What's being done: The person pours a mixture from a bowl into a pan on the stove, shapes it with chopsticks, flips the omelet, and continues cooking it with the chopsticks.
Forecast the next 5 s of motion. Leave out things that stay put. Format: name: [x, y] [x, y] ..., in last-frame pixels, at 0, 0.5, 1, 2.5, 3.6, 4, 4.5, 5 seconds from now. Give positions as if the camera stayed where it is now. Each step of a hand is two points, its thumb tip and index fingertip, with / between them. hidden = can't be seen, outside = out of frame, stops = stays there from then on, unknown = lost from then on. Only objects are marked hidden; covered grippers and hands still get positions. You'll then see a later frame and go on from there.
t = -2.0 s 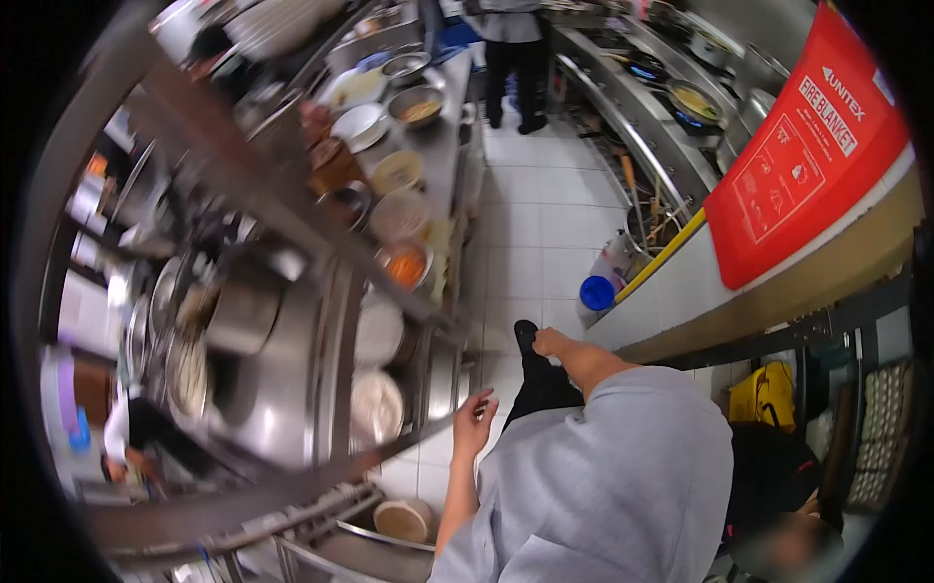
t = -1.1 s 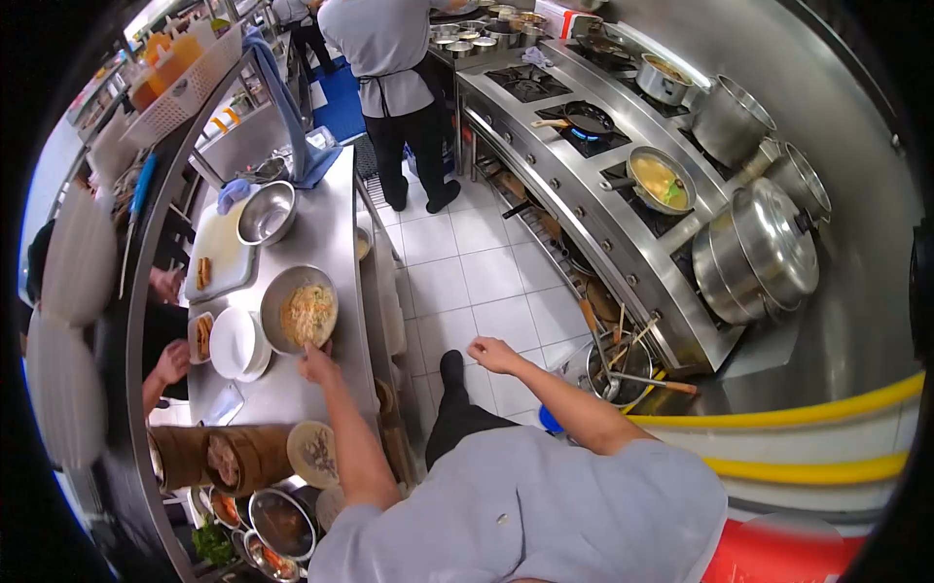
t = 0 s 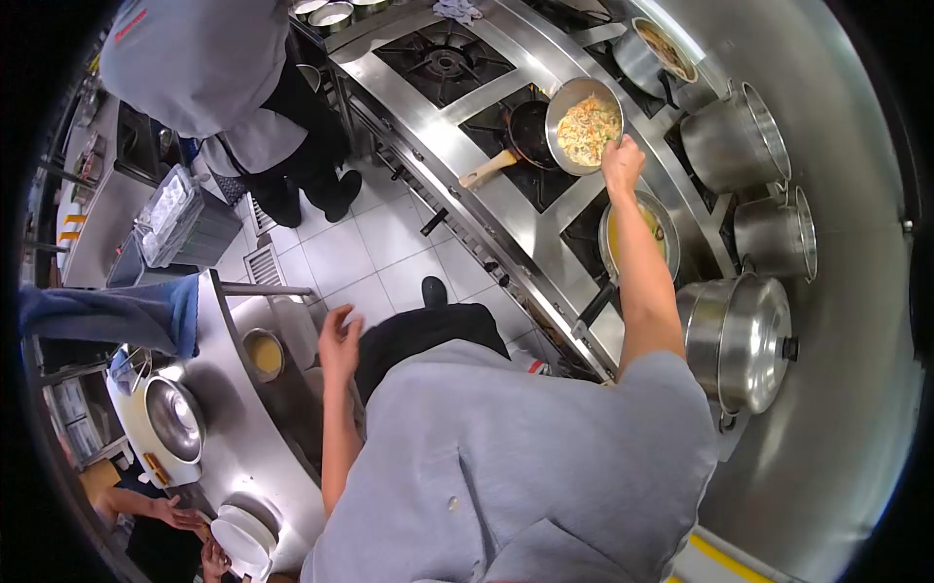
steel mixing bowl: [584, 125] [552, 103] [537, 89] [573, 84] [579, 90] [602, 80] [639, 141] outside
left hand: [359, 318]/[350, 307] [293, 307]/[291, 305] [295, 322]/[293, 320] [302, 324]/[299, 319] [331, 283]/[327, 280] [380, 229]/[380, 223] [377, 206]/[389, 209] [528, 540]/[530, 532]
right hand: [613, 140]/[616, 145] [596, 119]/[602, 120] [588, 119]/[595, 119] [607, 118]/[608, 119] [595, 141]/[600, 143] [604, 146]/[609, 150] [613, 202]/[611, 201] [559, 534]/[563, 518]

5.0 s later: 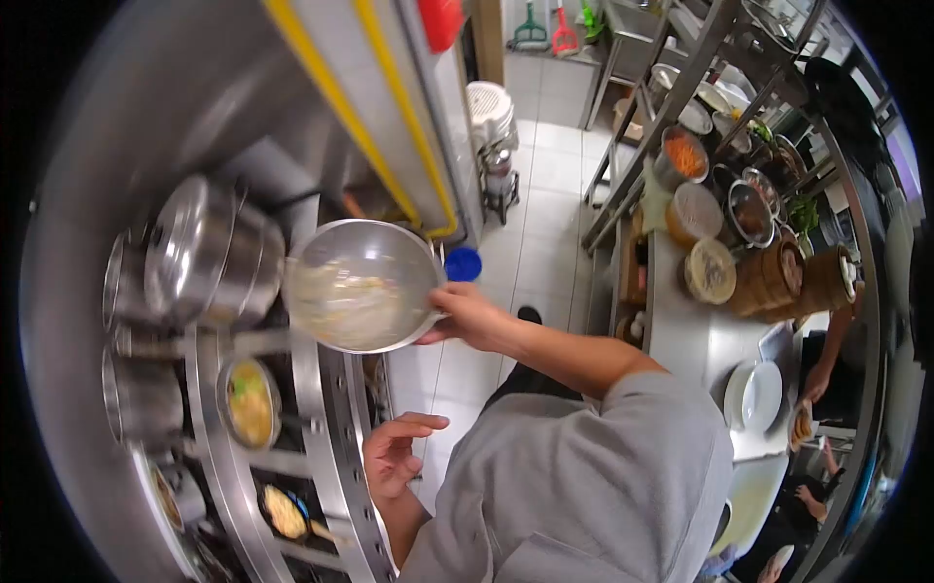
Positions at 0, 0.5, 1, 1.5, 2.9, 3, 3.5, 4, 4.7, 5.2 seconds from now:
steel mixing bowl: [365, 286] [568, 79] [609, 1] [646, 28] hidden hidden hidden hidden hidden hidden
long wooden chopstick: hidden hidden hidden hidden hidden hidden hidden hidden [371, 209] [471, 142]
left hand: [413, 464]/[421, 426] [526, 138]/[527, 134] [536, 45]/[531, 43] [503, 82]/[496, 88] [533, 221]/[543, 234] [530, 216]/[540, 224] [419, 304]/[426, 310] [383, 306]/[365, 311] [338, 218]/[335, 230] [462, 138]/[462, 151]
right hand: [429, 297]/[418, 302] [589, 102]/[586, 107] [618, 7]/[618, 11] [651, 31]/[652, 35] [531, 121]/[530, 121] [518, 149]/[516, 151] [407, 254]/[410, 256] [353, 297]/[355, 292] [445, 118]/[440, 126] [486, 146]/[489, 155]

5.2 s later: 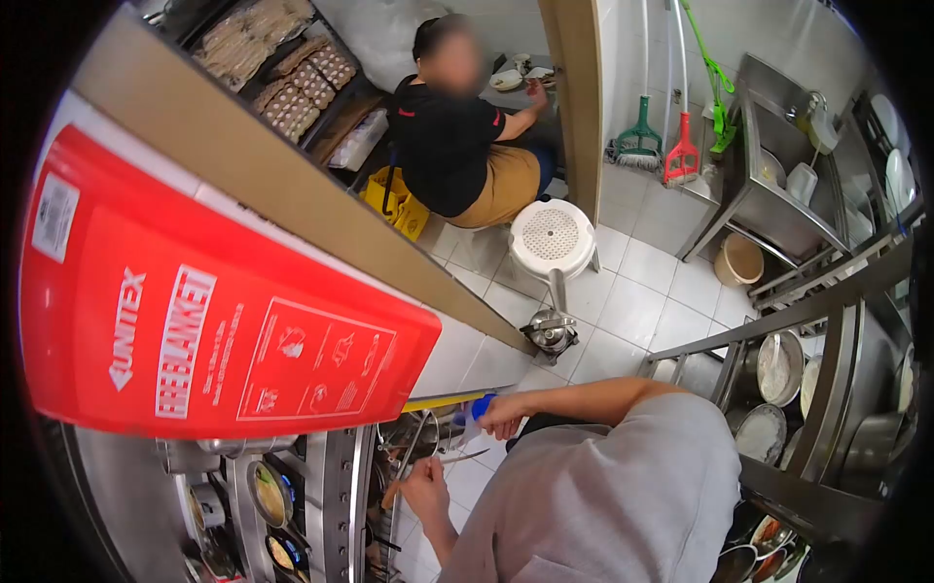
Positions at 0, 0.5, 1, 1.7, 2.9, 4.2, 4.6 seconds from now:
long wooden chopstick: [447, 461] [344, 534] [417, 484] [380, 473] [424, 470] [426, 489] [372, 549]
long wooden chopstick: hidden [390, 445] [430, 433] [340, 472] [448, 459] [436, 448] [400, 454]
left hand: [434, 461]/[433, 469] [388, 546]/[391, 540] [468, 517]/[459, 503] [450, 480]/[443, 476] [458, 507]/[474, 512] [460, 519]/[475, 519] [423, 568]/[417, 567]
right hand: [484, 428]/[486, 434] [452, 454]/[420, 437] [496, 422]/[498, 417] [400, 485]/[407, 482] [504, 435]/[510, 429] [490, 426]/[494, 421] [460, 441]/[451, 437]

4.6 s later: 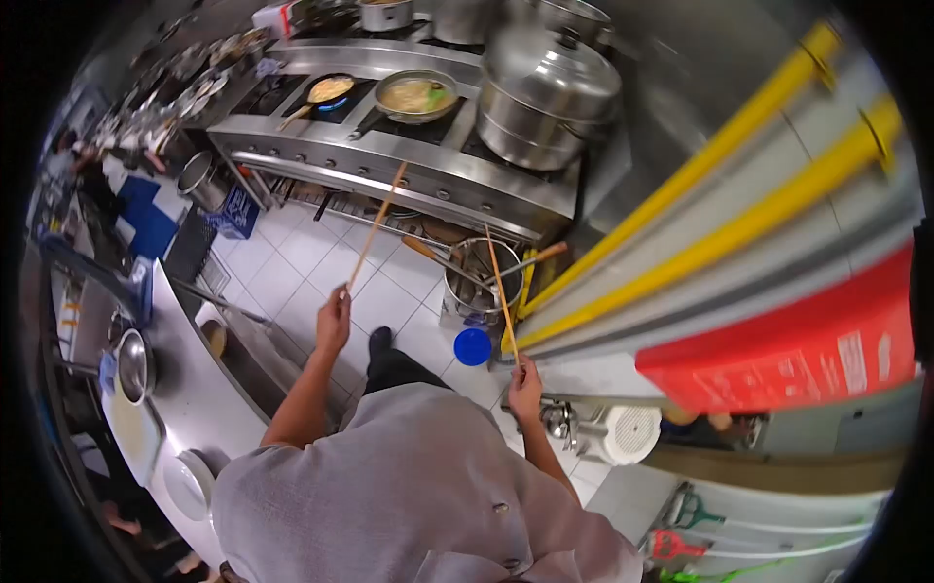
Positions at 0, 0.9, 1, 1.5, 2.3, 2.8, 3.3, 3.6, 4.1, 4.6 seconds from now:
long wooden chopstick: [374, 233] [265, 93] [258, 93] [259, 81] [259, 66] [268, 62] [250, 71] [253, 69] stops
long wooden chopstick: [502, 294] [337, 73] [341, 69] [326, 67] [296, 83] [279, 83] [288, 80] [278, 74] [293, 76] [280, 88]
left hand: [346, 296]/[345, 285] [256, 96]/[256, 102] [251, 95]/[251, 101] [247, 85]/[249, 88] [251, 68]/[254, 70] [261, 64]/[261, 68] [242, 71]/[244, 74] [245, 68]/[247, 71] [250, 69]/[252, 72] [249, 66]/[253, 67]
right hand: [515, 365]/[517, 354] [347, 73]/[352, 77] [351, 70]/[356, 74] [334, 69]/[338, 70] [288, 93]/[293, 96] [271, 91]/[275, 96] [281, 88]/[284, 94] [274, 82]/[278, 86] [291, 81]/[295, 86] [272, 97]/[276, 100]

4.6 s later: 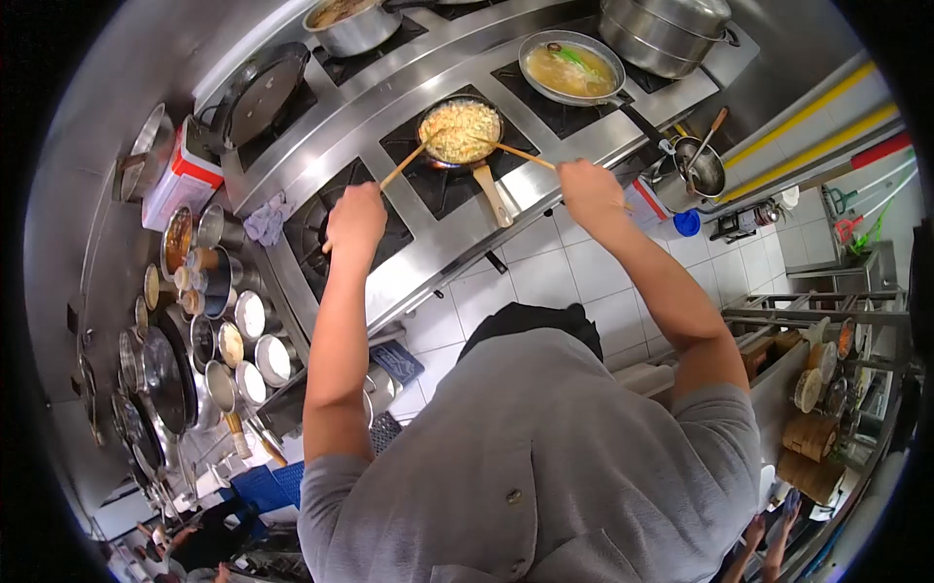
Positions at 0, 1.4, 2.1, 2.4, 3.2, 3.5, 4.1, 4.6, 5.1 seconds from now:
long wooden chopstick: [385, 182] [404, 172] [385, 193] [542, 101] hidden hidden hidden hidden hidden
long wooden chopstick: [543, 162] [540, 149] [549, 150] [641, 168] hidden hidden hidden hidden hidden
left hand: [371, 199]/[371, 197] [389, 189]/[386, 191] [370, 214]/[368, 210] [478, 186]/[484, 159] [741, 199]/[729, 191] [610, 260]/[593, 259] [619, 353]/[608, 354] [530, 398]/[520, 397] [540, 400]/[533, 398]
right hand: [570, 180]/[567, 180] [558, 161]/[560, 165] [574, 165]/[573, 166] [661, 228]/[660, 217] [737, 199]/[734, 201] [759, 176]/[758, 174] [517, 195]/[510, 210] [492, 188]/[500, 201] [520, 180]/[523, 198]

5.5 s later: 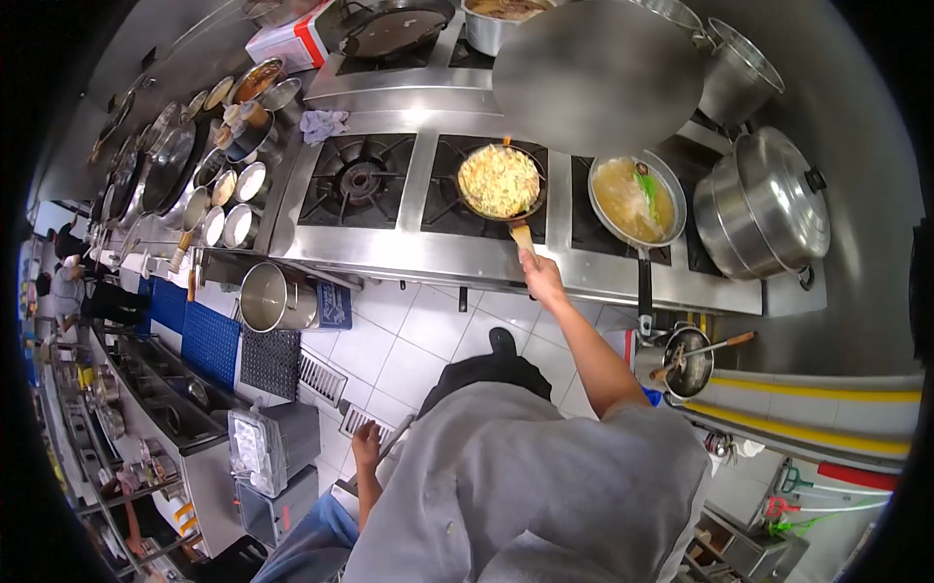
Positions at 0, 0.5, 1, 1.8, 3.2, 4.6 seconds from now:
small frying pan with wooden handle: [499, 182] [492, 188] [478, 194] [453, 285] [556, 359] [556, 359]
left hand: [374, 425]/[374, 421] [329, 447]/[320, 441] [254, 560]/outside [309, 537]/[269, 547] outside outside
right hand: [522, 249]/[520, 271] [511, 253]/[513, 273] [480, 267]/[481, 282] [420, 310]/[422, 285] [537, 551]/[524, 545] [543, 542]/[528, 538]

